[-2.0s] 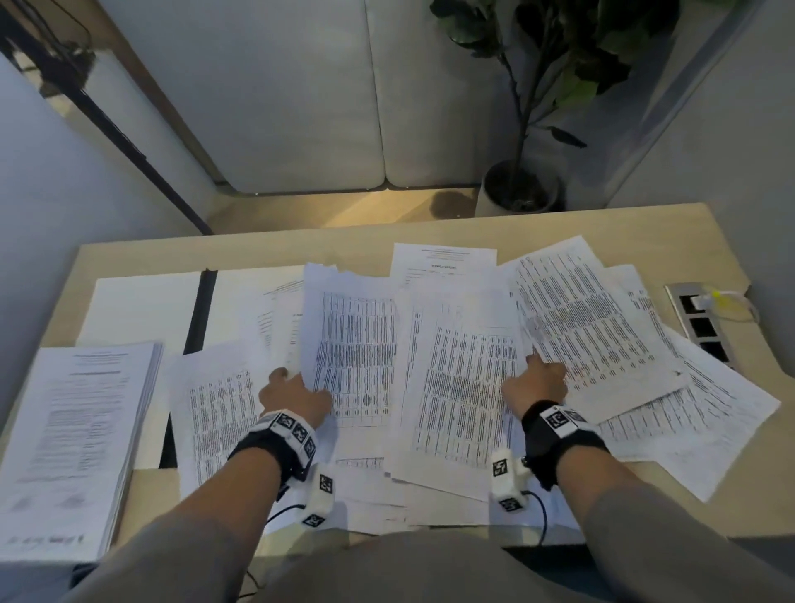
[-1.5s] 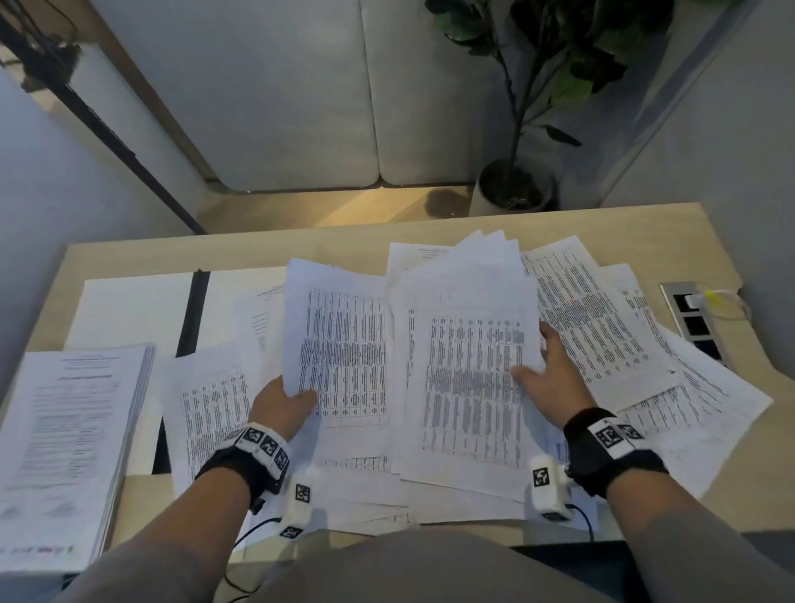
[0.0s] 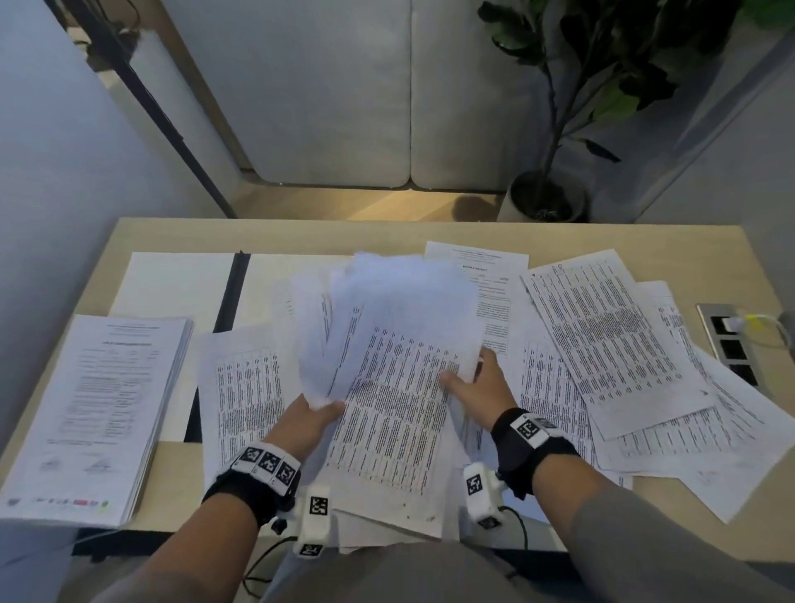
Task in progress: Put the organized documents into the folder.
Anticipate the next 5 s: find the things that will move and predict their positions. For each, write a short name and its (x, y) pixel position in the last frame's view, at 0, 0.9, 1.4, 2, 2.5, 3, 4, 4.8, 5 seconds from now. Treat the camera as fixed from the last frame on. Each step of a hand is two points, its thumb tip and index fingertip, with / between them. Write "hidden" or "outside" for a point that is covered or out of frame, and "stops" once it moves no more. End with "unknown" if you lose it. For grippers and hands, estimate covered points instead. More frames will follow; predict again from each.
stack of printed table sheets: (391, 398) (406, 307) (405, 322) (400, 326) (390, 301) (390, 325) (379, 355) (386, 343) (381, 325)
left hand: (349, 397)/(332, 392) (359, 339)/(356, 302) (347, 330)/(330, 281) (339, 332)/(323, 290) (336, 302)/(319, 266) (321, 309)/(307, 267) (297, 311)/(304, 286) (325, 338)/(316, 295) (312, 321)/(300, 282)
right hand: (437, 369)/(471, 349) (462, 328)/(464, 289) (470, 339)/(476, 301) (460, 343)/(463, 296) (453, 322)/(450, 276) (464, 314)/(466, 280) (465, 321)/(454, 293) (451, 361)/(449, 312) (451, 347)/(456, 301)

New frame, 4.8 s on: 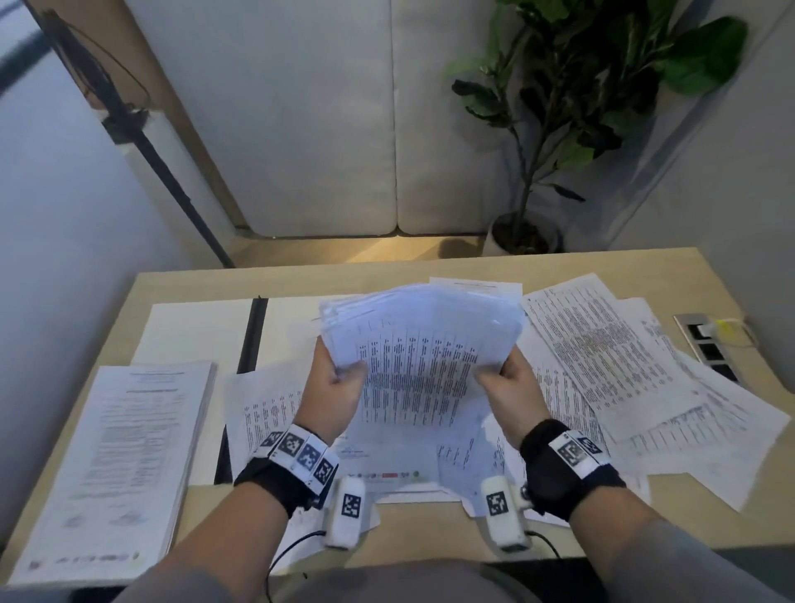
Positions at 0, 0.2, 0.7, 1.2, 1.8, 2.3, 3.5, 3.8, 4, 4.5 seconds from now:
stack of printed table sheets: (419, 361) (416, 343) (410, 359) (415, 331) (404, 371) (401, 369) (394, 356) (396, 347) stops
left hand: (363, 360)/(353, 322) (354, 344)/(341, 311) (355, 384)/(368, 358) (352, 343)/(356, 329) (312, 376)/(303, 348) (326, 382)/(314, 361) (302, 358)/(318, 325) (309, 353)/(319, 330) (307, 355)/(328, 329) (321, 350)/(311, 320)
right hand: (477, 372)/(472, 328) (478, 358)/(479, 317) (469, 412)/(454, 375) (472, 353)/(510, 317) (485, 357)/(485, 353) (478, 372)/(484, 366) (486, 358)/(475, 320) (490, 350)/(483, 317) (493, 355)/(482, 320) (481, 358)/(474, 336)

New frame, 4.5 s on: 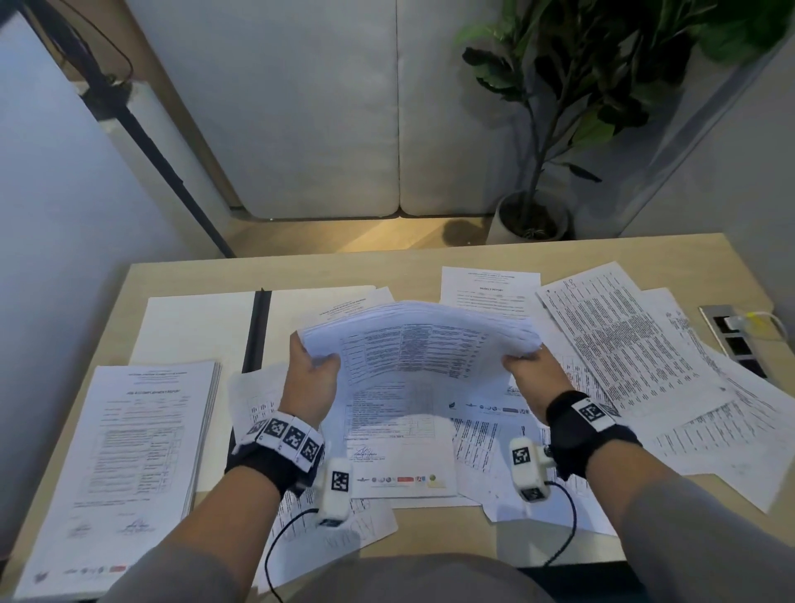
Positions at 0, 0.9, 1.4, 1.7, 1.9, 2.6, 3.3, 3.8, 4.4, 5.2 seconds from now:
stack of printed table sheets: (419, 344) (425, 332) (426, 304) (423, 327) (423, 316) (310, 383) (109, 463) (126, 466) (118, 468) (158, 444)
bundle of printed forms with colored logos: (395, 423) (395, 423) (395, 423) (395, 423) (395, 423) (395, 423) (395, 423) (395, 423) (395, 423) (400, 396)
bundle of papers topped by a signed letter: (491, 295) (491, 295) (491, 295) (491, 295) (491, 295) (491, 295) (491, 295) (491, 295) (491, 295) (507, 337)
left hand: (335, 353)/(323, 321) (382, 316)/(380, 326) (376, 330)/(382, 322) (375, 340)/(358, 304) (375, 338)/(357, 315) (253, 415)/(250, 404) (32, 499)/(45, 483) (55, 504)/(56, 481) (54, 483)/(47, 461) (373, 416)/(322, 384)
right hand: (505, 359)/(495, 334) (495, 267)/(533, 202) (486, 320)/(494, 288) (481, 339)/(484, 306) (472, 343)/(466, 307) (374, 385)/(358, 360) (156, 478)/(176, 463) (174, 473)/(203, 437) (166, 468)/(212, 440) (513, 372)/(536, 372)

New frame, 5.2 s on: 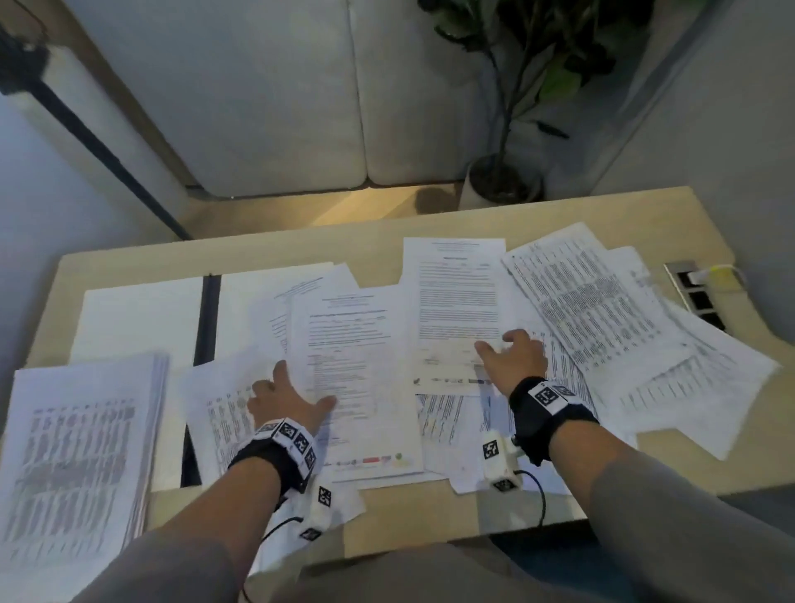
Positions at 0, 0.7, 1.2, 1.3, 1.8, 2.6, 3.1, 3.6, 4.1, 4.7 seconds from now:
bundle of printed forms with colored logos: (354, 379) (324, 352) (361, 353) (360, 353) (337, 283) (453, 362) (461, 347) (543, 339) (544, 357) (549, 349)
bundle of papers topped by a signed letter: (456, 311) (445, 315) (546, 308) (554, 311) (565, 316) (584, 325) (575, 344) (600, 346) (596, 341) (595, 335)
left hand: (336, 399)/(281, 369) (274, 379)/(267, 382) (307, 390)/(288, 396) (303, 390)/(288, 391) (259, 332)/(254, 316) (382, 370)/(376, 358) (375, 369)/(381, 357) (463, 371)/(476, 352) (477, 368)/(470, 369) (477, 361)/(473, 358)
right hand: (477, 343)/(501, 342) (483, 341)/(492, 329) (593, 313)/(616, 305) (603, 316)/(632, 308) (620, 328)/(646, 313) (654, 350)/(644, 331) (651, 366)/(653, 358) (665, 367)/(678, 351) (674, 360)/(679, 353) (665, 359)/(671, 346)

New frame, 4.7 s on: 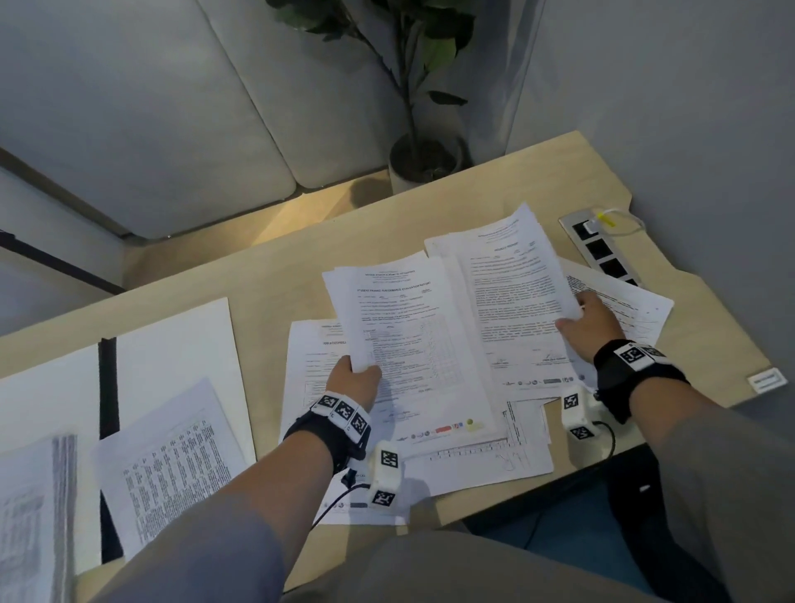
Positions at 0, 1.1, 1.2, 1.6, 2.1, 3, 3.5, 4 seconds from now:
bundle of printed forms with colored logos: (410, 352) (332, 404) (333, 406) (307, 414) (193, 468) (179, 504) (166, 504) (184, 436)
bundle of papers topped by a signed letter: (512, 305) (480, 353) (484, 344) (520, 334) (513, 301) (453, 339) (453, 318) (337, 375)
left hand: (372, 369)/(369, 366) (309, 430)/(284, 415) (308, 433)/(300, 425) (273, 442)/(274, 432) (176, 522)/(151, 525) (167, 553)/(151, 563) (143, 537)/(110, 529) (197, 455)/(193, 439)
right hand: (562, 321)/(569, 306) (522, 364)/(511, 350) (533, 346)/(523, 329) (575, 320)/(579, 300) (562, 273)/(562, 265) (494, 343)/(480, 331) (493, 329)/(483, 304) (399, 373)/(376, 349)

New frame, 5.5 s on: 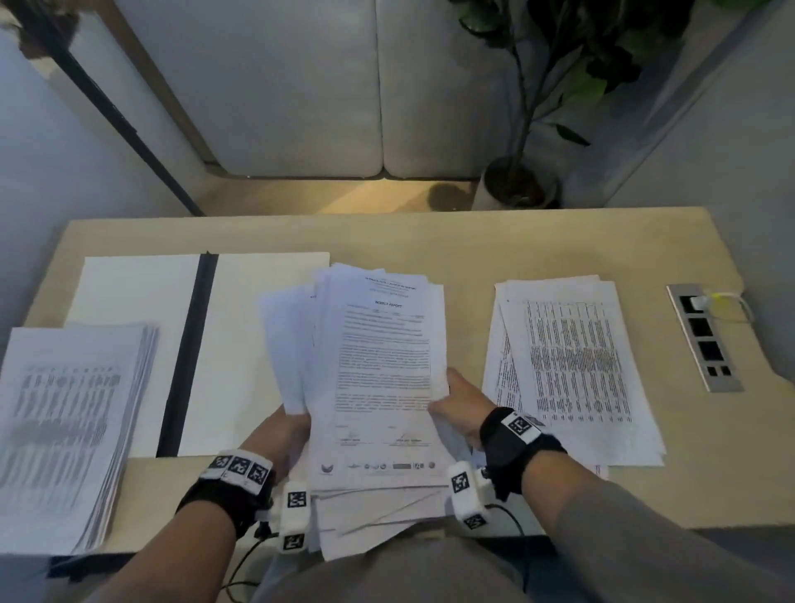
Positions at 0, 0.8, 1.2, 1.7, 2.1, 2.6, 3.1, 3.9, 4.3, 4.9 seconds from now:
bundle of papers topped by a signed letter: (379, 385) (406, 351) (445, 364) (413, 354) (456, 392) (439, 387) (451, 320) (444, 391) (441, 381) (450, 297)
thin pile of printed table sheets: (574, 367) (557, 374) (533, 372) (525, 362) hidden hidden hidden hidden hidden hidden
left hand: (326, 416)/(335, 394) (353, 354)/(345, 341) (391, 366)/(387, 354) (370, 361)/(351, 364) (404, 391)/(404, 373) (408, 375)/(393, 365) (397, 319)/(398, 284) (400, 382)/(398, 366) (410, 378)/(394, 363) (385, 313)/(372, 275)
right hand: (422, 409)/(424, 377) (571, 384)/(634, 367) (528, 389)/(533, 380) (539, 379)/(533, 370) (487, 373)/(504, 363) (476, 374)/(492, 364) (495, 330)/(496, 309) (478, 382)/(475, 365) (482, 384)/(492, 365) (508, 312)/(511, 286)

